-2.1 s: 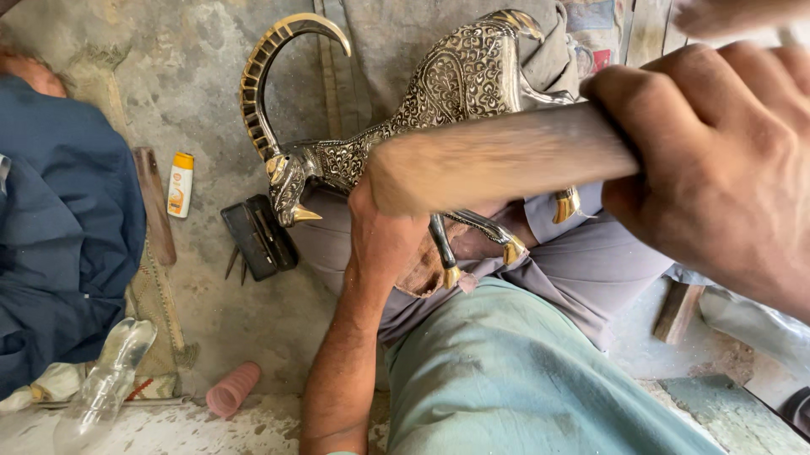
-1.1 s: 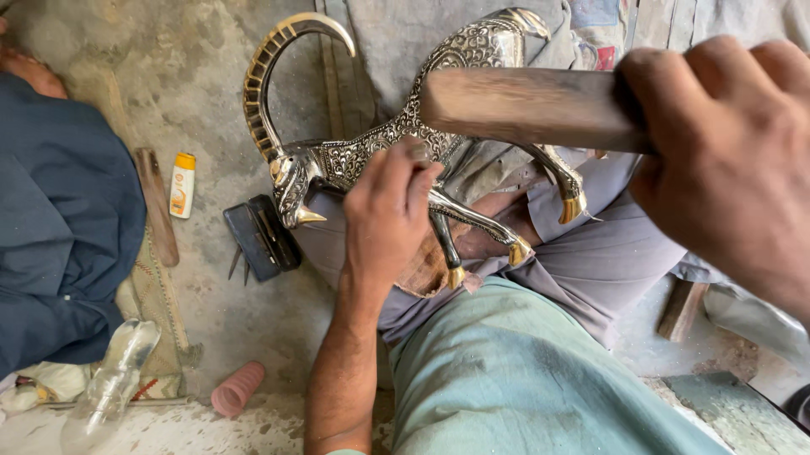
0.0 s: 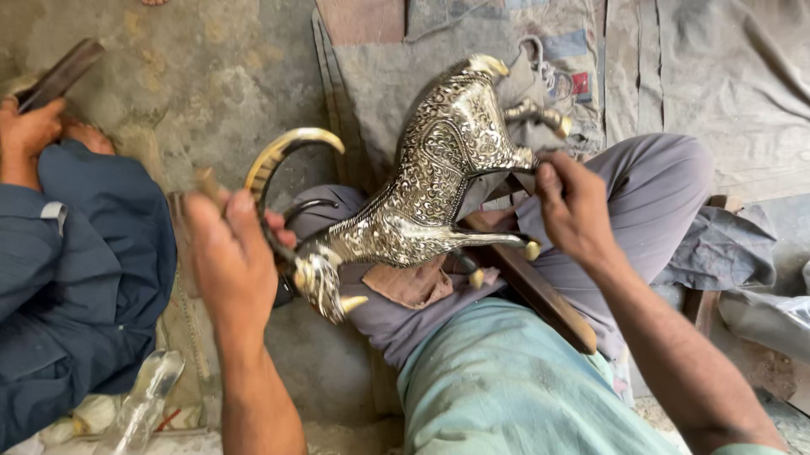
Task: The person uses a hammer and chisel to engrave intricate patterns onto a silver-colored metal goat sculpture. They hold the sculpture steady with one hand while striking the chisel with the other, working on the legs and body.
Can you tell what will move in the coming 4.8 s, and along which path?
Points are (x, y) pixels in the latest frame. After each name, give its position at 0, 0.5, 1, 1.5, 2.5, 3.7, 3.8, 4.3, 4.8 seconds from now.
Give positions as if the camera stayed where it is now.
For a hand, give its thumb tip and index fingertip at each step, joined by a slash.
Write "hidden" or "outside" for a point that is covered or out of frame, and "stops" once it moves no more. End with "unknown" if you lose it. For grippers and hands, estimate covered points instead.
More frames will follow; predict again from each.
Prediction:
engraved metal goat sculpture: (424, 190) (433, 238) (443, 228) (472, 235) (376, 245) (394, 243) stops
wooden mallet stick: (538, 291) (538, 291) (538, 291) (543, 284) (483, 276) (597, 290) (648, 273) (573, 127) (440, 72)
small metal chisel: (210, 187) (325, 323) (345, 303) (387, 138) hidden (260, 194) (259, 178) (315, 96) (322, 111)
left hand: (244, 195)/(241, 202) (338, 332)/(350, 329) (347, 303)/(339, 297) (423, 152)/(397, 135) (330, 275)/(322, 262) (280, 200)/(258, 186) (286, 185)/(267, 171) (345, 112)/(320, 91) (345, 118)/(323, 109)
right hand: (537, 166)/(534, 166) (453, 112)/(454, 100) (525, 93)/(544, 43) (543, 311)/(558, 284) (432, 320)/(431, 261) (607, 331)/(624, 305) (636, 328)/(655, 303) (571, 193)/(605, 140) (525, 100)/(484, 46)

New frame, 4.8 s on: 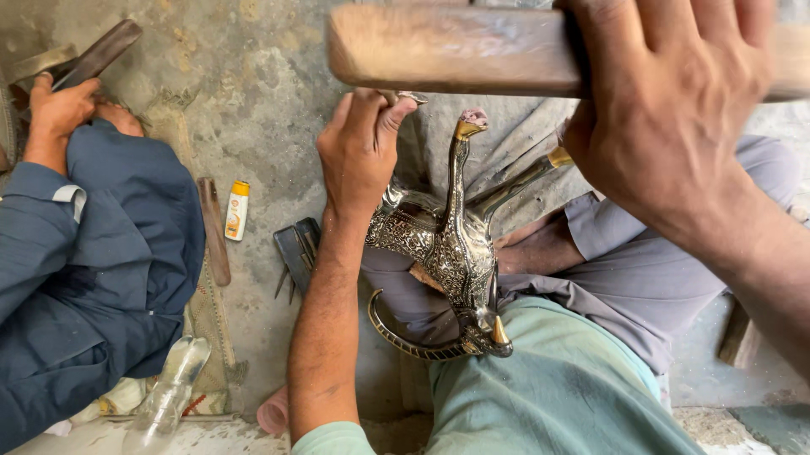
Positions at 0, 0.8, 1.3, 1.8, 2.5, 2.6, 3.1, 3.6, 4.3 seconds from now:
wooden mallet stick: (544, 53) (536, 60) (554, 84) (525, 67) (551, 87) (530, 64) (537, 75) (556, 89) (518, 61)
small metal chisel: (386, 96) (385, 101) (382, 100) (380, 99) (388, 112) (384, 94) (383, 108) (382, 113) (380, 107)
left hand: (410, 104)/(387, 94) (410, 108)/(387, 98) (408, 118)/(393, 94) (405, 113)/(383, 97) (407, 115)/(384, 100) (403, 114)/(381, 92) (404, 118)/(380, 100) (405, 121)/(376, 99) (403, 127)/(378, 100)
right hand: (631, 88)/(599, 24) (619, 86)/(595, 52) (606, 94)/(581, 51) (612, 97)/(578, 54) (593, 106)/(574, 63) (599, 94)/(578, 61) (597, 107)/(574, 54) (591, 100)/(569, 52) (579, 103)/(560, 42)

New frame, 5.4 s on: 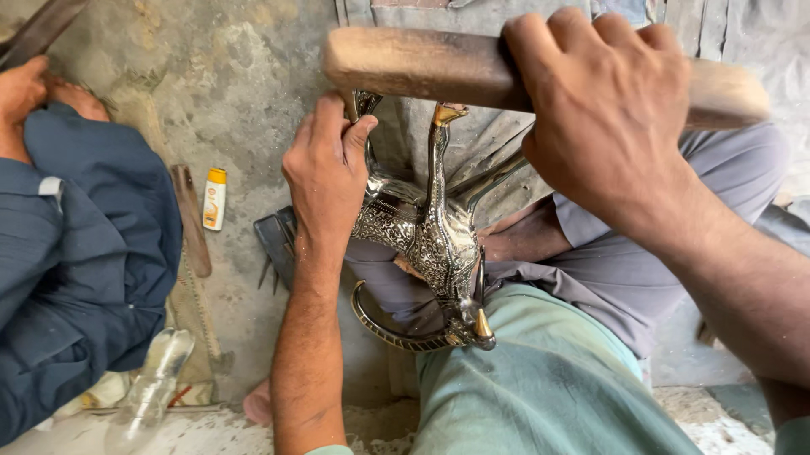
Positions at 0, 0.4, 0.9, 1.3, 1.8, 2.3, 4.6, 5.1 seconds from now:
wooden mallet stick: (532, 76) (521, 72) (472, 46) (485, 48) (492, 55) (470, 48) (442, 47) (472, 44)
small metal chisel: (351, 106) (343, 110) (338, 99) (334, 100) (339, 108) (335, 108) (324, 126) (323, 128)
left hand: (377, 117)/(343, 101) (369, 119)/(341, 103) (364, 121)/(334, 97) (364, 120)/(331, 97) (367, 127)/(334, 101) (366, 128)/(335, 109) (352, 137)/(325, 132) (351, 142)/(323, 135)
right hand: (555, 94)/(536, 35) (555, 76)/(519, 17) (549, 70)/(520, 15) (540, 73)/(507, 15) (529, 58)/(498, 21) (530, 69)/(497, 23) (515, 62)/(470, 23) (499, 57)/(452, 15)

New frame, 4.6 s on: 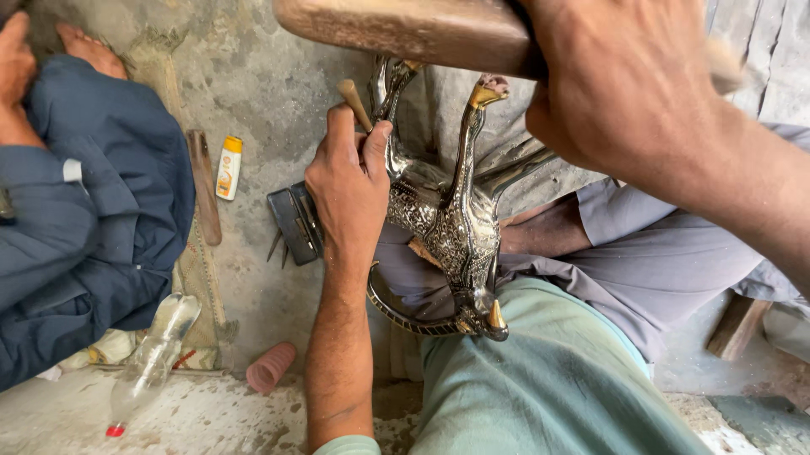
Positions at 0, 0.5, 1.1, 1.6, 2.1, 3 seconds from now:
wooden mallet stick: (500, 35) (535, 35) (510, 40) (473, 30) (415, 32) (423, 59)
small metal chisel: (358, 107) (357, 109) (357, 121) (348, 122) (342, 123) (348, 140)
left hand: (386, 122)/(358, 114) (384, 127)/(355, 117) (385, 128)/(358, 129) (379, 129)/(352, 125) (370, 129)/(348, 128) (374, 142)/(366, 147)
right hand: (576, 59)/(534, 13) (562, 51)/(520, 1) (548, 32)/(503, 2) (514, 29)/outside (494, 25)/(458, 1) (465, 52)/(443, 37)

